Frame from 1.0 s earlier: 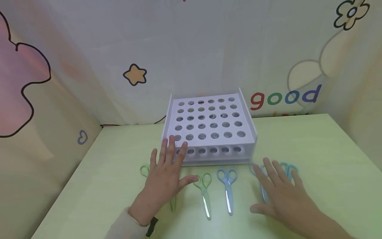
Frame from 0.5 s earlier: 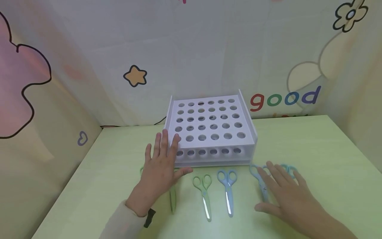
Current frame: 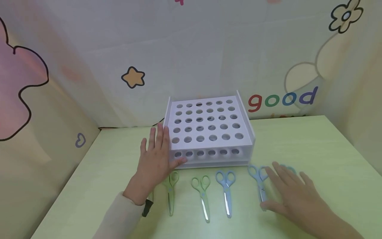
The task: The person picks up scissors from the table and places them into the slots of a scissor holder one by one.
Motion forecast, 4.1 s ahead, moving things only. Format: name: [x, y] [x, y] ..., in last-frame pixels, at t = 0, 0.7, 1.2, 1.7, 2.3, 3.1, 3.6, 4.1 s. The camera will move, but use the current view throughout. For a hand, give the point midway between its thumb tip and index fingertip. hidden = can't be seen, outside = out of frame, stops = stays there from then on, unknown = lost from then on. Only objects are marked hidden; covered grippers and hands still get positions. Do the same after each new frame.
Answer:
teal-handled scissors: [288, 170] [288, 170] [288, 170] [288, 170] [287, 176] [280, 164] [271, 156] [253, 140]
left hand: [179, 142] [177, 135] stops
right hand: [259, 181] [276, 169] [286, 169] [283, 169] [292, 169] [301, 153] [302, 144] [293, 127]

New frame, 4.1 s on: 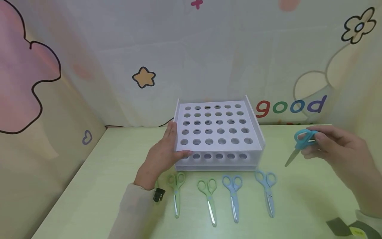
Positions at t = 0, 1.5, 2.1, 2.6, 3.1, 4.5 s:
teal-handled scissors: [299, 146] [256, 129] [250, 137] stops
right hand: [304, 134] [260, 119] [252, 130] [253, 129] [250, 131] [273, 163]

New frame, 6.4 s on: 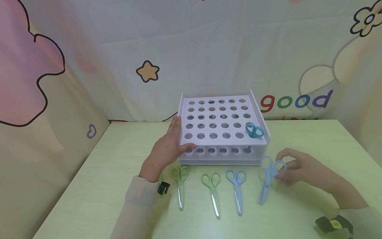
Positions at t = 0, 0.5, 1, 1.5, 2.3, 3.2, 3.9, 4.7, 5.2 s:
light blue scissors: [269, 178] [272, 171] [269, 159] [263, 149] [245, 126] [235, 122] [228, 129] [226, 132] [226, 132]
right hand: [274, 164] [275, 153] [276, 143] [270, 136] [255, 114] [245, 112] [234, 122] [229, 128] [229, 127]

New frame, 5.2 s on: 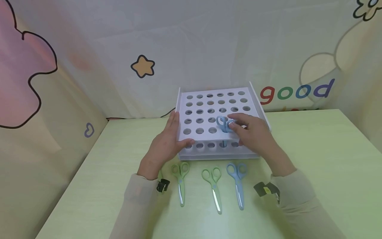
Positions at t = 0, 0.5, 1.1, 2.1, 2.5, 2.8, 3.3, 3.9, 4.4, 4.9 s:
light blue scissors: [239, 183] [239, 183] [239, 183] [239, 183] [239, 183] [239, 183] [239, 183] [237, 180] [238, 174] [241, 166]
right hand: [228, 122] [228, 124] [226, 121] [222, 115] [235, 128] [238, 152] [240, 165] [243, 167] [242, 159] [242, 155]

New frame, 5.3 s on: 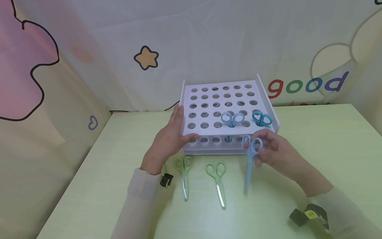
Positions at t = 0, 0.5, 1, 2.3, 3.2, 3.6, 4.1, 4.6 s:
light blue scissors: [250, 158] [256, 149] [252, 142] [247, 133] [232, 121] [222, 114] [215, 112] [208, 114]
right hand: [252, 146] [260, 135] [261, 123] [255, 114] [242, 105] [233, 102] [225, 102] [216, 105]

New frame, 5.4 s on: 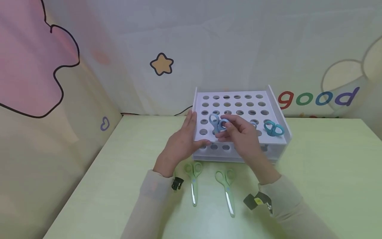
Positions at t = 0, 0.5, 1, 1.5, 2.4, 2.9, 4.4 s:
right hand: [223, 121] [221, 126] [221, 127] [222, 127] [230, 163] [231, 172] [232, 174]

